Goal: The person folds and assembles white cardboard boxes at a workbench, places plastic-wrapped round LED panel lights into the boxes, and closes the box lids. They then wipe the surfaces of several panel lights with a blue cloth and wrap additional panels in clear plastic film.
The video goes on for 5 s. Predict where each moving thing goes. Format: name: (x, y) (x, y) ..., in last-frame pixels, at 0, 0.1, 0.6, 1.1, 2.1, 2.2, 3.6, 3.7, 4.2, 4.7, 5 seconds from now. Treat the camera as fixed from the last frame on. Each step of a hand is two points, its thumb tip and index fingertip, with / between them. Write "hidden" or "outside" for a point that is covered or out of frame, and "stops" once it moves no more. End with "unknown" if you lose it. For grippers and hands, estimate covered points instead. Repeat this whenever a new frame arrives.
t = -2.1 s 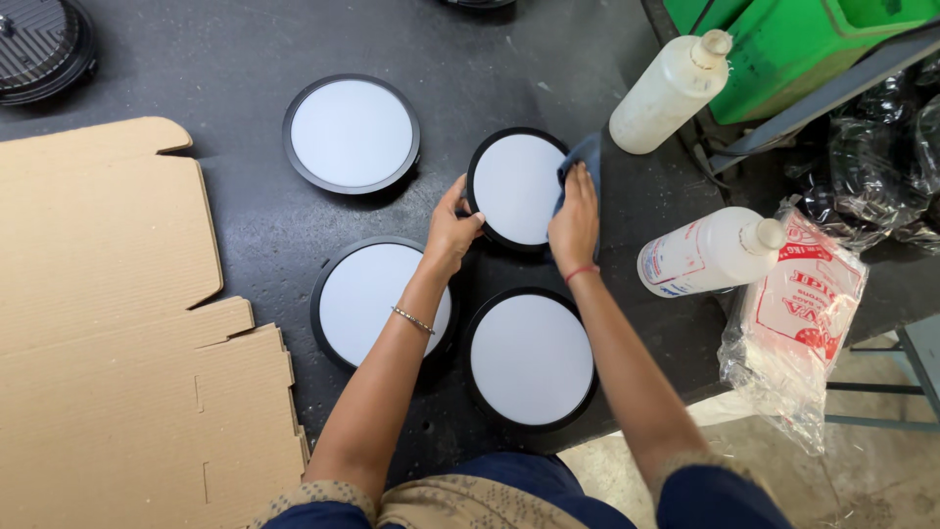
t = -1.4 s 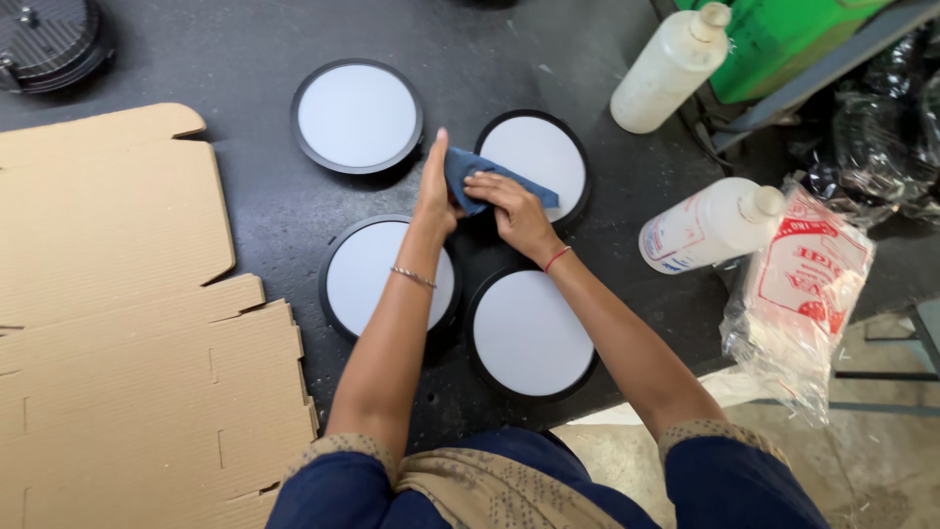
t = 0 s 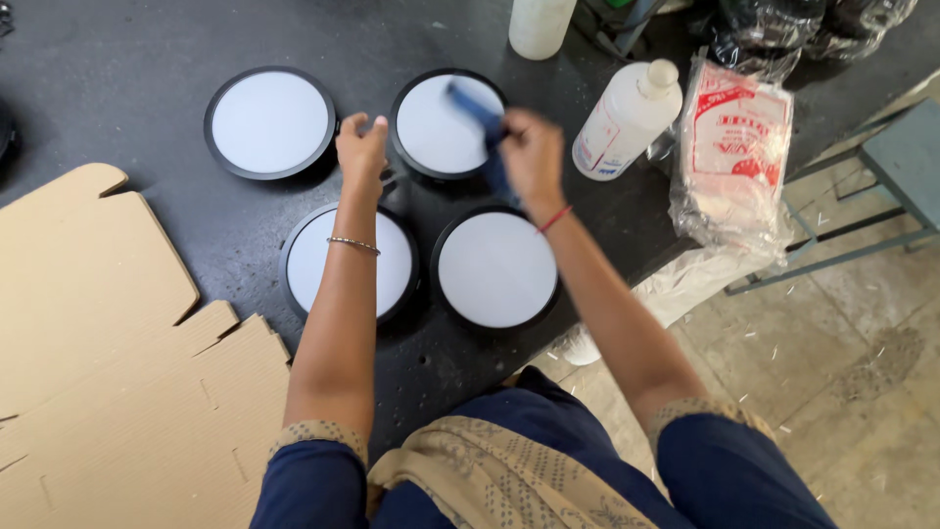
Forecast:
blue cloth: (486, 129) (529, 86) (552, 136) stops
clear plastic bag: hidden hidden hidden hidden (733, 294) (726, 287) outside outside outside outside outside
red-printed packet of plastic bags: (736, 151) (736, 151) (736, 151) (716, 152) (708, 186) stops
left hand: (384, 119)/(368, 114) (382, 113)/(361, 104) (522, 204)/(525, 192) (679, 293)/(692, 291) (702, 331)/(704, 320) (700, 336)/(705, 327) outside outside outside (245, 489)/(190, 511) (169, 433)/(114, 405)
right hand: (511, 141)/(500, 122) (543, 109)/(536, 87) (639, 284)/(630, 256) (698, 228)/(683, 231) (710, 309)/(773, 283) (704, 292)/(768, 261) (436, 475)/(434, 476) (432, 476)/(437, 479) outside (426, 443)/(431, 454) (291, 509)/(268, 501)

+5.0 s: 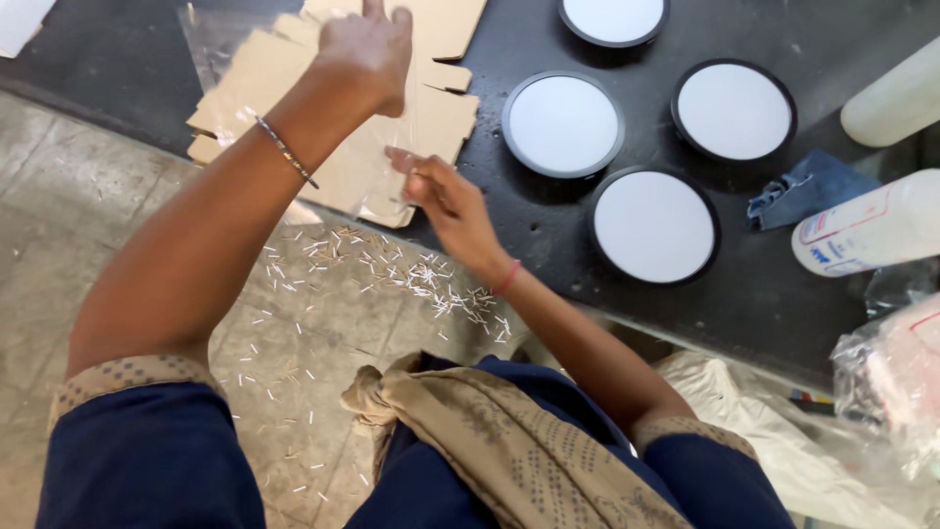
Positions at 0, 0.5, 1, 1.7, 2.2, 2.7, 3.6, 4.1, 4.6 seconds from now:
round LED panel light: (562, 125) (566, 119) (630, 142) (523, 179) (579, 142) (560, 150) (568, 141) (571, 120) (521, 202)
clear plastic bag: (301, 118) (423, 140) (443, 137) (494, 103) (564, 132) (545, 137) (569, 143) (579, 93) (528, 183)
left hand: (392, 94)/(391, 49) (452, 90)/(448, 94) (499, 98)/(522, 100) (560, 173)/(588, 153) (541, 194)/(550, 179) (642, 169)/(642, 143) (497, 179)/(548, 132) (565, 82)/(566, 80) (513, 93)/(522, 109)
right hand: (413, 182)/(403, 171) (559, 174)/(556, 144) (720, 142)/(710, 132) (593, 183)/(593, 152) (638, 182)/(654, 174) (624, 179)/(619, 174) (614, 159)/(620, 149) (628, 131)/(620, 120) (587, 190)/(569, 183)

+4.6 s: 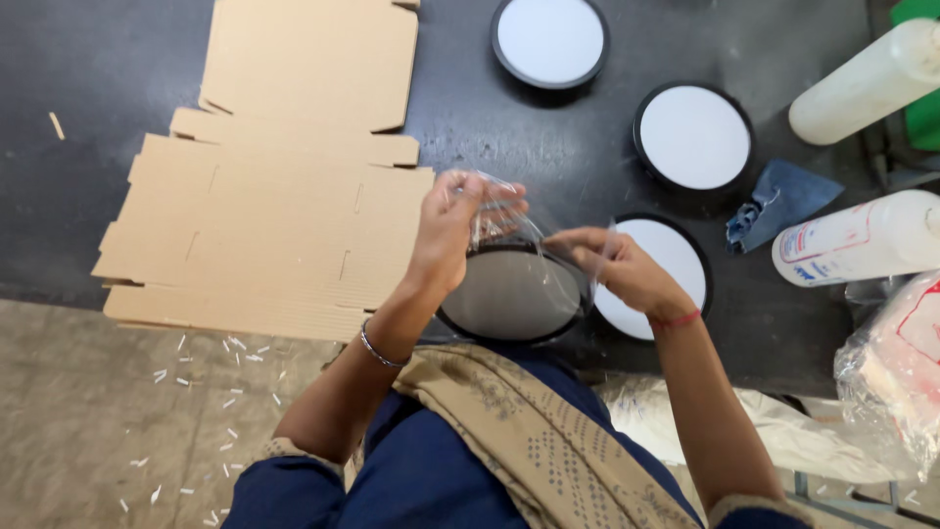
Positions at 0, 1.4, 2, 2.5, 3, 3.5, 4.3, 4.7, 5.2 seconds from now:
round LED panel light: (511, 291) (508, 302) (508, 304) (526, 244) (528, 165) stops
clear plastic bag: (511, 264) (512, 286) (511, 292) (526, 244) (522, 167) stops
red-printed packet of plastic bags: (896, 360) (896, 360) (896, 360) (896, 360) (896, 360) outside outside outside outside
left hand: (476, 173)/(488, 186) (530, 249)/(522, 236) (490, 254)/(514, 252) (489, 212)/(486, 161) (557, 249)/(563, 213) (734, 439)/(761, 425) (833, 404)/(876, 370) (813, 398)/(870, 378) (800, 391)/(862, 364)
right hand: (572, 255)/(549, 244) (534, 242)/(526, 242) (530, 252)/(525, 250) (564, 199)/(558, 193) (595, 201)/(607, 188) (833, 389)/(863, 367) (870, 370)/(891, 366) (877, 379)/(883, 372) (830, 375)/(860, 370)

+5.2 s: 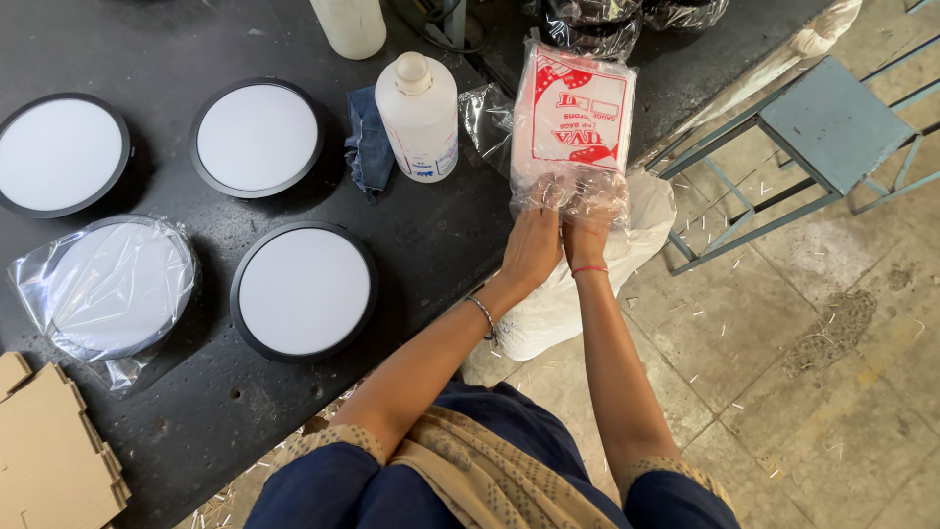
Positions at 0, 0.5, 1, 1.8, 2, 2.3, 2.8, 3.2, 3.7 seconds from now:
clear plastic bag: hidden hidden hidden (452, 312) (391, 365) (314, 495) outside outside outside
left hand: (548, 235)/(558, 182) (557, 232)/(576, 180) (514, 199)/(522, 174) (427, 319)/(439, 303) (330, 376)/(322, 370) (272, 460)/(252, 453) outside outside (120, 513)/outside
right hand: (573, 196)/(584, 175) (585, 182)/(593, 173) (592, 192)/(615, 170) (495, 316)/(501, 297) (442, 326)/(443, 316) (312, 438)/(306, 427) (289, 507)/(289, 506) (333, 482)/(344, 497) outside

